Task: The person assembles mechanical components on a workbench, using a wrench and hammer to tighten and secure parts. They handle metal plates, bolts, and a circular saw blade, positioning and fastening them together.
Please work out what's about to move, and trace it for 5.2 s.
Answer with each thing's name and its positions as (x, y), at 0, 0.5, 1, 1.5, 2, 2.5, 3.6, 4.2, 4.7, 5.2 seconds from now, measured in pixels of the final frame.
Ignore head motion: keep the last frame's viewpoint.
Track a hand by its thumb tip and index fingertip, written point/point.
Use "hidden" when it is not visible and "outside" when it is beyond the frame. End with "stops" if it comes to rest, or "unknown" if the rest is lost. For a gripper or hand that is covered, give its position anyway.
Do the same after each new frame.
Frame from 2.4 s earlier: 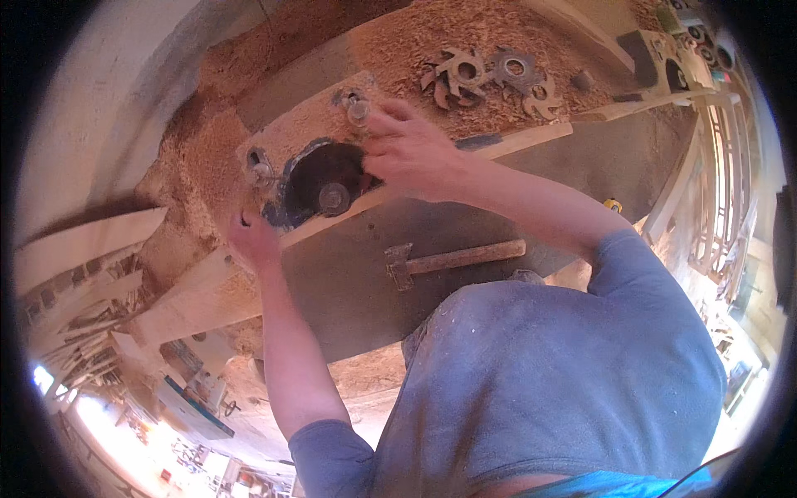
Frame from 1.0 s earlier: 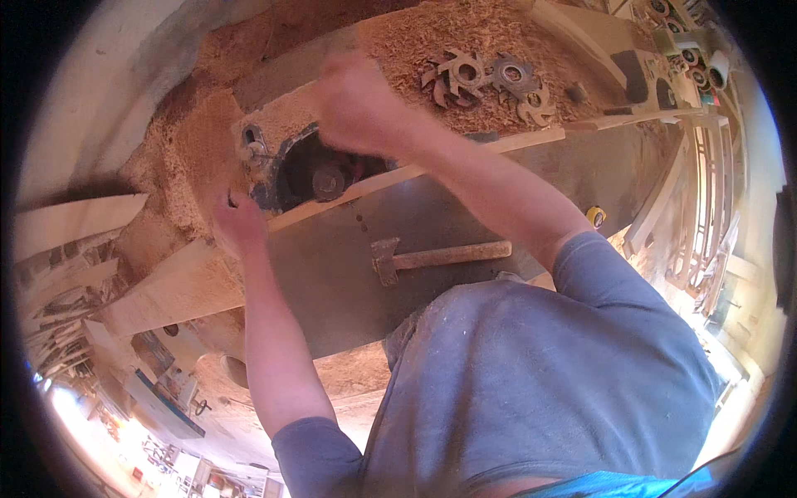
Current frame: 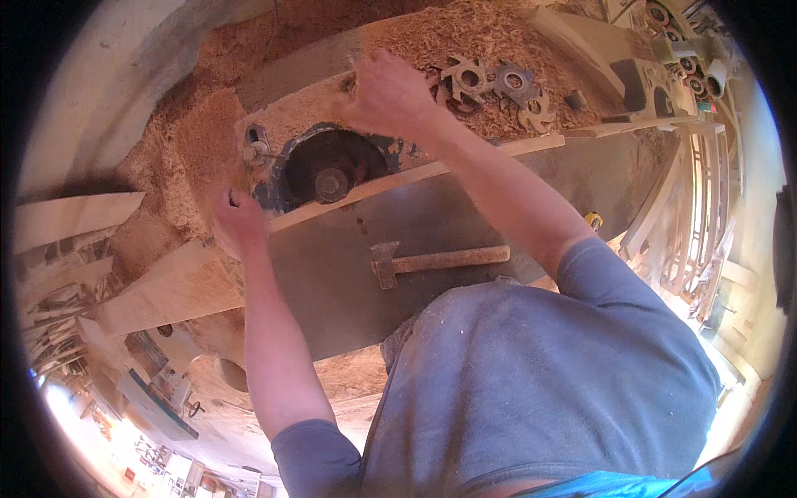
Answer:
long steel T-handle bolt: (350, 82) (328, 47) (468, 202) (501, 207) stops
left hand: (234, 191)/(231, 188) (235, 191)/(232, 190) (230, 172)/(217, 164) unknown
right hand: (354, 94)/(362, 75) (342, 65)/(345, 37) (502, 187)/(502, 185) (510, 280)/(522, 269) (509, 242)/(519, 257) (510, 245)/(522, 266) (511, 246)/(522, 266) (516, 249)/(527, 271) stops

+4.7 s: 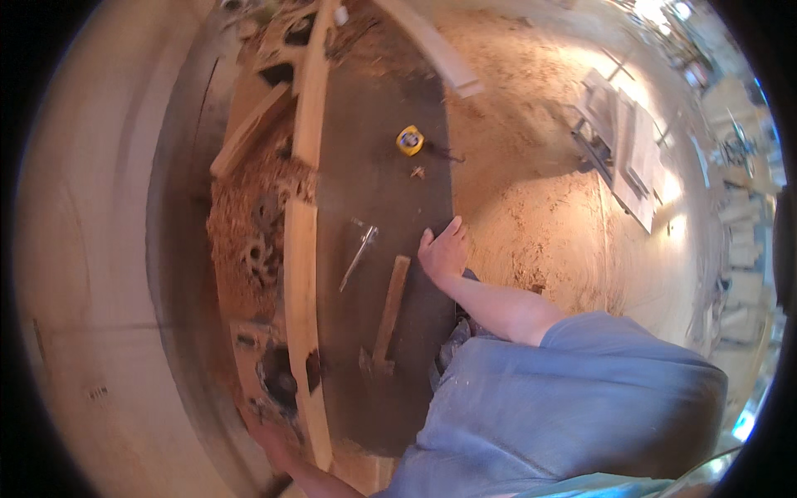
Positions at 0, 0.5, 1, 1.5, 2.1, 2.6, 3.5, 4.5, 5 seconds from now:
right hand: (429, 233)/(462, 219) (429, 231)/(460, 216) (438, 219)/(467, 208) (437, 215)/(466, 207) (437, 218)/(467, 207) (438, 217)/(468, 206) (436, 219)/(467, 208) (434, 227)/(465, 212) (439, 218)/(469, 205)

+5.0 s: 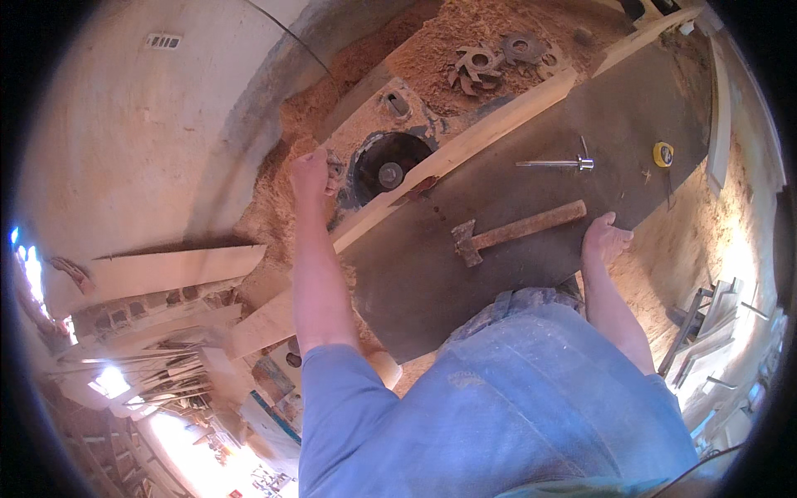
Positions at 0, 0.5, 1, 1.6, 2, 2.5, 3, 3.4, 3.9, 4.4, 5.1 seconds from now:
long steel T-handle bolt: (557, 163) (557, 163) (557, 163) (557, 163) (539, 160) (570, 151) stops
long steel T-handle bolt: (330, 167) (333, 158) (301, 150) (549, 177) (540, 172) (570, 162) (580, 159) stops
slotted metal fence with wooden board: (376, 147) (376, 147) (376, 147) (376, 147) (376, 147) (376, 147) (376, 147) (376, 147) (386, 149) (390, 161) (392, 172)
left hand: (322, 153)/(327, 161) (341, 167)/(338, 156) (251, 154)/(246, 134) (513, 180)/(499, 169) (519, 256)/(497, 240) unknown
right hand: (610, 215)/(631, 236) (613, 217)/(634, 238) (606, 215)/(628, 238) (612, 215)/(638, 202) (555, 179)/(540, 157) (592, 154)/(573, 132) (617, 219)/(612, 195) (559, 171)/(550, 145) (422, 127)/(441, 107) (432, 135)/(447, 127) (452, 151)/(458, 141)

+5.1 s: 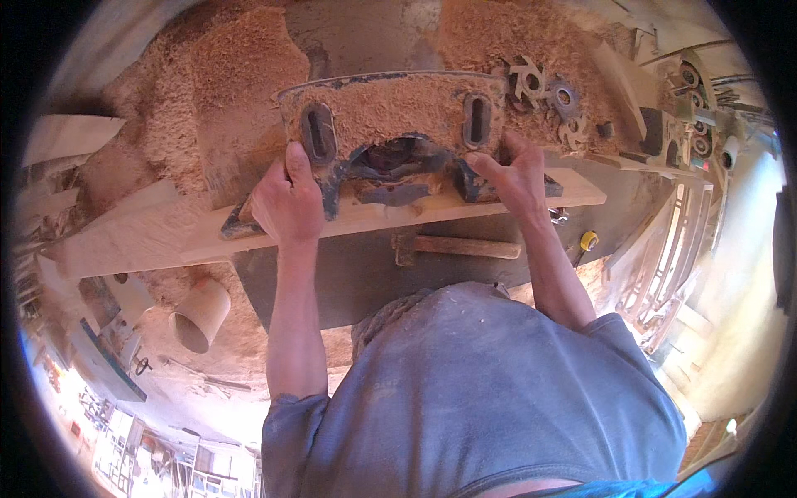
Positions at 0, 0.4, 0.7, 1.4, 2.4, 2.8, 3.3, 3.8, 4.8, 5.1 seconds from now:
slotted metal fence with wooden board: (396, 139) (378, 198) (349, 224) (260, 230) (262, 248) (282, 255) (272, 249) stops
left hand: (296, 146)/(295, 167) (275, 169)/(283, 193) (246, 193)/(256, 198) (177, 207)/(178, 205) (353, 297)/(321, 290) (388, 258)/(352, 244) (347, 152)/(329, 115) (355, 134)/(322, 121) (350, 152)/(332, 114) (336, 141)/(303, 117)
right hand: (470, 157)/(475, 147) (473, 221)/(478, 201) (438, 267)/(445, 246) (326, 282)/(336, 264) (518, 251)/(520, 239) (533, 220)/(534, 205) (534, 218)/(531, 202) (570, 91)/(572, 84) (628, 127)/(626, 120) (642, 141)/(645, 134)

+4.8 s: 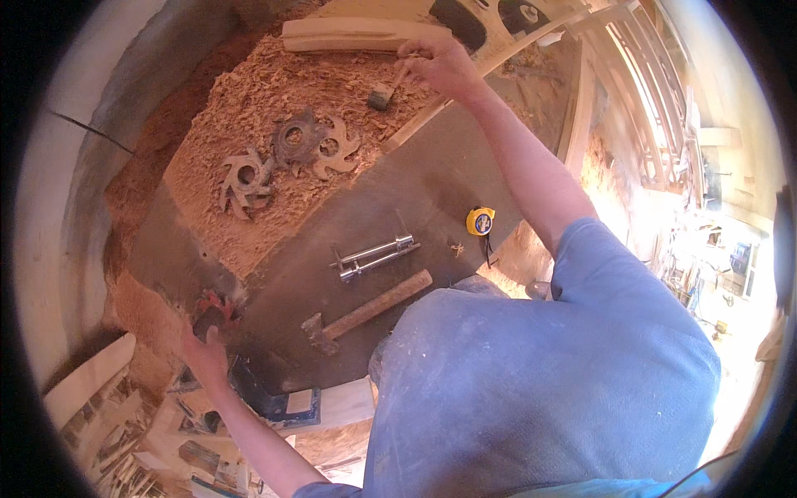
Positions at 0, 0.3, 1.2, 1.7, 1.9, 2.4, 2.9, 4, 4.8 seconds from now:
dark open-ended wrench: hidden hidden (527, 71) (527, 71) (527, 71) (517, 87) (542, 100) (224, 320) (233, 296)
left hand: (211, 330)/(186, 316) (203, 326)/(180, 326) (188, 316)/(189, 337) (185, 319)/(196, 340) (193, 317)/(196, 332) (201, 325)/(198, 335) (209, 323)/(181, 317) (216, 304)/(186, 324) (218, 310)/(208, 297)
right hand: (405, 62)/(400, 55) (432, 58)/(433, 45) (435, 81)/(441, 79) (513, 81)/(516, 73) (521, 81)/(527, 64) (527, 101)/(517, 87) (543, 102)/(539, 90) (236, 321)/(234, 309) (265, 266)/(268, 254)

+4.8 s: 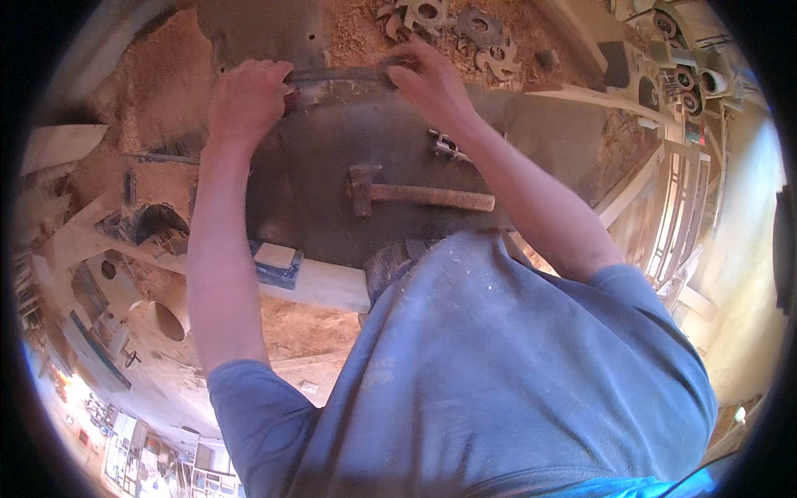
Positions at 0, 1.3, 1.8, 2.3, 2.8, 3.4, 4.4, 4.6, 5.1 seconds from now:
dark open-ended wrench: (339, 75) (257, 36) (180, 126) (309, 97) (321, 110) (341, 81) (183, 150) (273, 170) (329, 181)
wooden-handled hammer: (420, 195) (454, 38) (391, 3) (485, 110) (483, 124) (493, 121) (107, 80) (340, 98) (427, 181)
left hand: (287, 87)/(287, 69) (265, 49)/(265, 64) (220, 84)/(213, 77) (307, 84)/(306, 76) (368, 132)/(365, 129) (325, 89)/(323, 75) (213, 115)/(216, 120) (300, 166)/(302, 170) (290, 225)/(252, 213)
right hand: (390, 79)/(396, 76) (404, 29)/(416, 29) (384, 45)/(397, 45) (474, 144)/(482, 140) (471, 151)/(480, 148) (477, 146)/(485, 143) (169, 116)/(170, 73) (369, 146)/(376, 115) (451, 191)/(452, 170)

